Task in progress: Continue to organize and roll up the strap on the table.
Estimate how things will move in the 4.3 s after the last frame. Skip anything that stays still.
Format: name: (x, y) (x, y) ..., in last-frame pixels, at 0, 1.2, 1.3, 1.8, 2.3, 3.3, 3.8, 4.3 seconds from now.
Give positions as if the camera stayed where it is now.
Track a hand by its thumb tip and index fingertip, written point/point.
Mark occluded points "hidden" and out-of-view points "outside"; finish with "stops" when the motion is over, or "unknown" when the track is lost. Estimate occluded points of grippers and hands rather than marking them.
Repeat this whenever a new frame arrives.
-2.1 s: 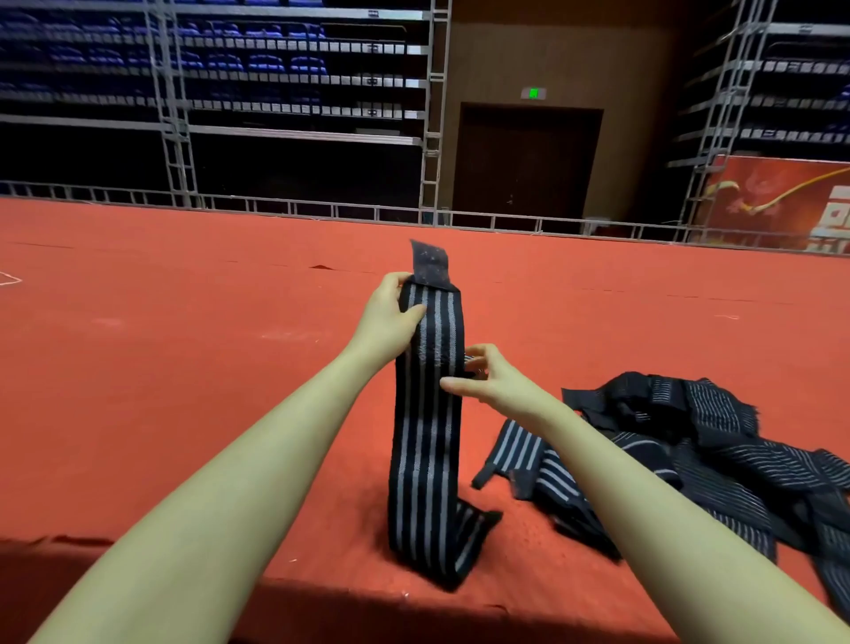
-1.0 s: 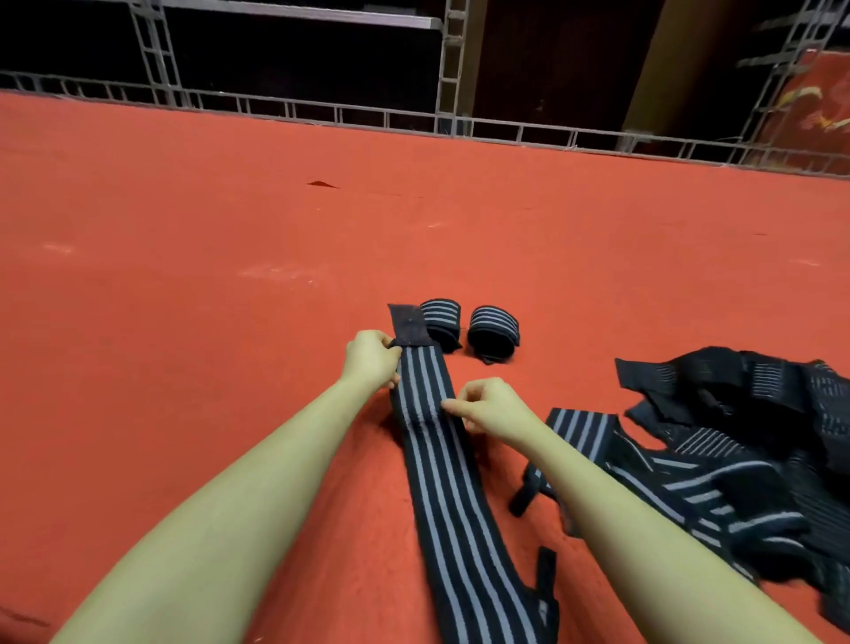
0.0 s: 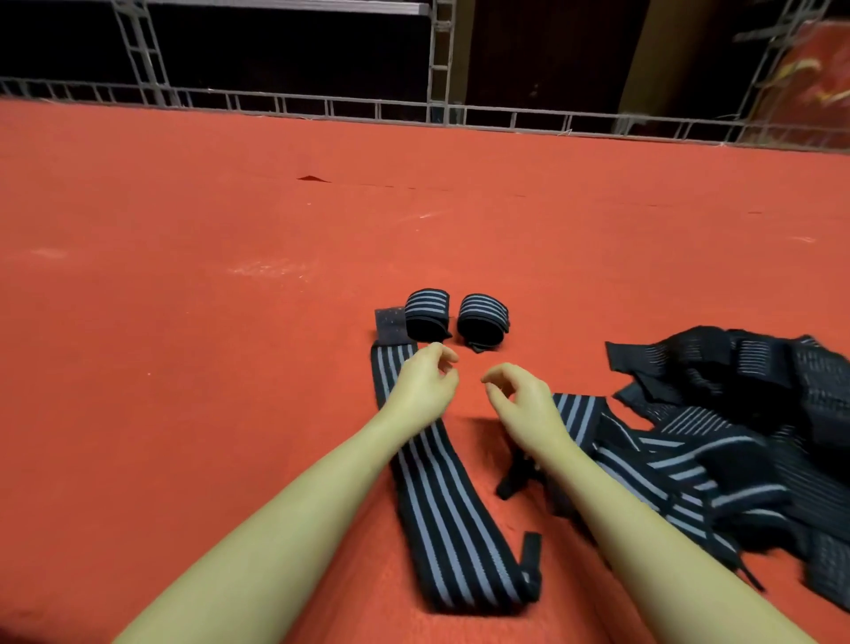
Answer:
black wrist strap with grey stripes: (584, 428) (573, 432) (573, 429) (573, 398) (572, 410) (566, 401) (554, 388) (554, 422)
black wrist strap with grey stripes: (711, 475) (711, 475) (711, 475) (719, 460) (618, 466) (613, 453) (596, 473) (545, 485)
black wrist strap with grey stripes: (657, 498) (657, 498) (657, 498) (631, 504) (608, 495) (620, 497) (582, 511) (553, 527)
left hand: (451, 367)/(456, 358) (561, 406)/(563, 398) (558, 391)/(566, 392) (563, 347)/(549, 346) (574, 369)/(568, 351) (595, 356)/(569, 330) (530, 320)/(556, 311) (552, 415)/(506, 391)
right hand: (490, 387)/(479, 383) (609, 422)/(597, 395) (603, 416)/(600, 392) (610, 399)/(621, 415) (599, 366)/(597, 363) (634, 355)/(624, 348) (585, 404)/(590, 377) (569, 428)/(565, 387)

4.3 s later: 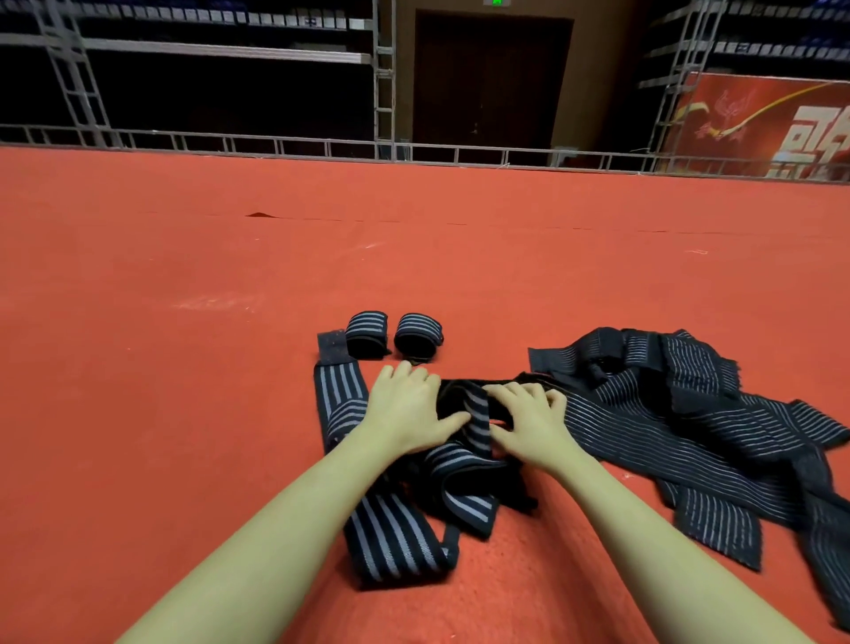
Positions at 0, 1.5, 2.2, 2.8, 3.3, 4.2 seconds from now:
black wrist strap with grey stripes: (467, 414) (453, 409) (466, 415) (454, 402) (454, 402) (415, 339)
black wrist strap with grey stripes: (465, 471) (479, 460) (510, 442) (535, 438) (554, 428) (505, 463)
black wrist strap with grey stripes: (465, 502) (468, 487) (485, 472) (473, 470) stops
long black wrap with thin stripes: (651, 451) (651, 451) (689, 453) (652, 466) stops
left hand: (462, 407)/(427, 392) (429, 371)/(464, 364) (464, 375)/(452, 367) (433, 394)/(433, 377) (457, 408)/(434, 405) (420, 271)/(418, 249)
right hand: (480, 418)/(478, 384) (481, 387)/(484, 351) (559, 360)/(559, 361) (490, 402)/(467, 389) (457, 428)/(466, 423) (415, 348)/(415, 321)

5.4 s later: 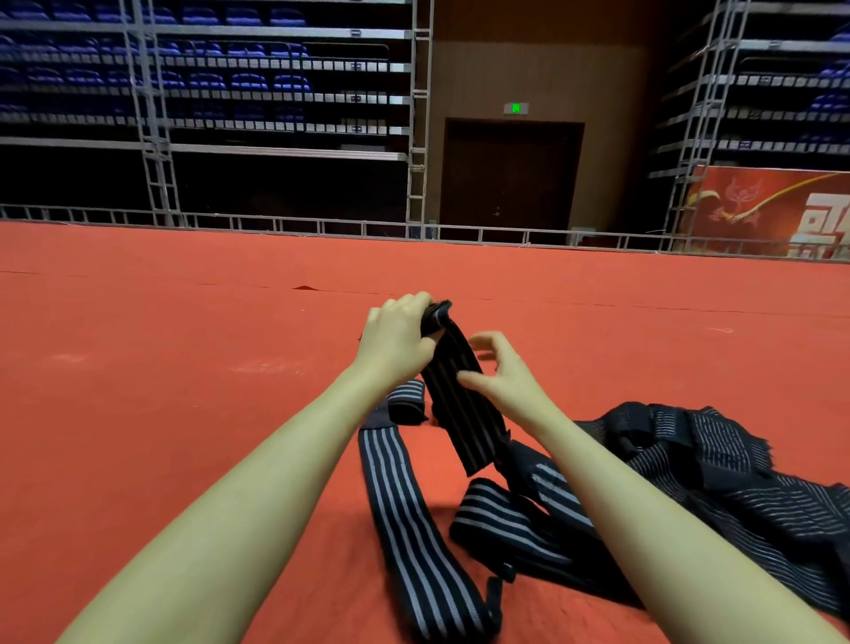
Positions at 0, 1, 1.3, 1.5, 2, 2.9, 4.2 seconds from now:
black wrist strap with grey stripes: (465, 405) (472, 430) (474, 429) (475, 423) (466, 419) (419, 508) (407, 462)
left hand: (431, 327)/(428, 314) (472, 426)/(464, 406) (460, 414)/(452, 408) (457, 405)/(456, 397) (457, 399)/(452, 405) (377, 388)/(392, 381) (341, 340)/(368, 339)
right hand: (458, 375)/(465, 344) (468, 419)/(481, 433) (483, 432)/(499, 420) (497, 421)/(510, 425) (482, 430)/(475, 400) (432, 481)/(449, 491) (410, 411)/(431, 433)

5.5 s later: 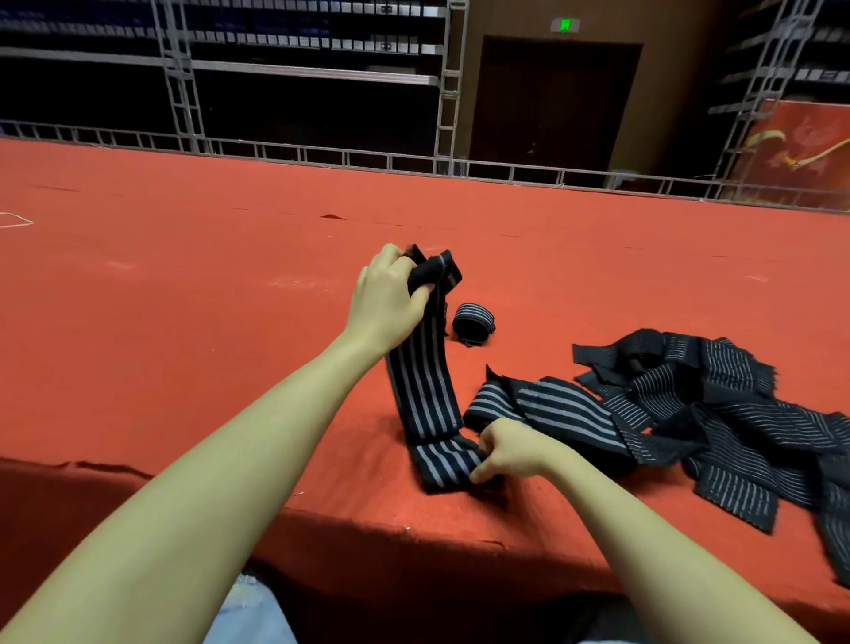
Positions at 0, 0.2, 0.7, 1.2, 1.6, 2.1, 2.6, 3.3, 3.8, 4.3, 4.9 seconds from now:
black wrist strap with grey stripes: (445, 465) (450, 441) (455, 476) stops
black wrist strap with grey stripes: (422, 378) (418, 387) (424, 399) (385, 388) (338, 425) (349, 374) (354, 334) (349, 338) (340, 334) (325, 345) (302, 368)
left hand: (424, 280)/(411, 284) (423, 280)/(411, 281) (436, 288)/(426, 283) (402, 267)/(390, 264) (367, 330)/(354, 326) (324, 308)/(341, 303) (339, 294)/(343, 292) (364, 320)/(346, 319) (340, 326)/(351, 310) (329, 323)/(345, 298) (334, 340)/(331, 321)
right hand: (469, 479)/(482, 456) (466, 431)/(483, 424) (455, 419)/(477, 392) (414, 386)/(430, 387) (381, 441)/(413, 441) (380, 362)/(392, 355) (369, 356)/(383, 355) (371, 345)/(372, 340) (350, 341)/(348, 338) (346, 345)/(362, 336) (348, 359)/(354, 348)

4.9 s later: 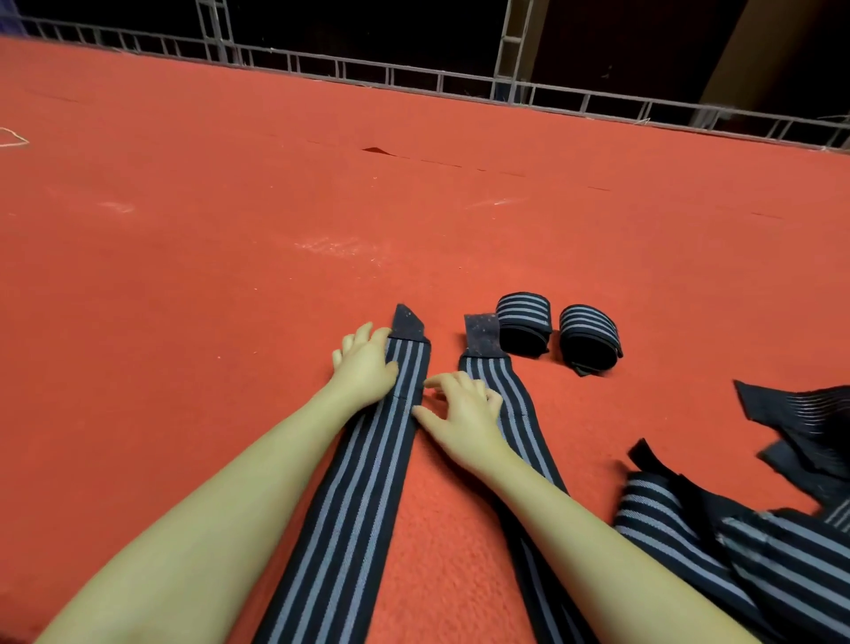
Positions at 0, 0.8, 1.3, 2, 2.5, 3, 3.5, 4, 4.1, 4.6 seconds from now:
black wrist strap with grey stripes: (777, 564) (823, 575) (738, 458) (748, 428) (840, 487) (718, 392) (691, 419) (622, 439) (621, 434) (618, 422)
left hand: (391, 358)/(386, 325) (647, 453)/(651, 415) (735, 440)/(728, 353) (721, 346)/(721, 346) outside (759, 272)/(784, 229) (669, 374)/(681, 335) (608, 378)/(630, 362) (601, 376)/(625, 356) (589, 357)/(611, 327)
right hand: (415, 400)/(423, 377) (684, 501)/(693, 462) (774, 427)/(746, 414) outside/(831, 375) outside (766, 469)/(751, 441) (769, 467)/(735, 413) (637, 480)/(650, 443) (641, 467)/(655, 451) (694, 481)/(713, 478)

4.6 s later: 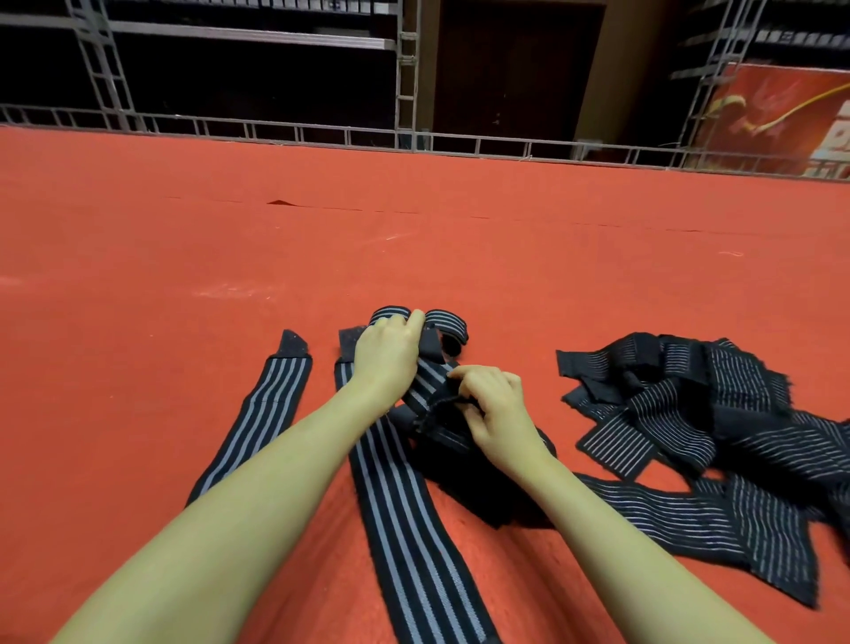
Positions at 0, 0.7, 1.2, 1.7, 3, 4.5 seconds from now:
black wrist strap with grey stripes: (430, 382) (458, 415) (448, 440) (471, 444) (483, 389) (351, 532)
long black wrap with thin stripes: (637, 515) (649, 522) (624, 505) (647, 516) (653, 612) (653, 612)
left hand: (395, 337)/(411, 314) (469, 405)/(451, 403) (426, 427)/(437, 423) (441, 417)/(441, 418) (465, 286)/(451, 279) (306, 410)/(320, 405)
right hand: (471, 409)/(462, 398) (497, 421)/(484, 413) (474, 444)/(464, 439) (503, 410)/(508, 408) (481, 283)/(490, 283) (349, 552)/(408, 548)

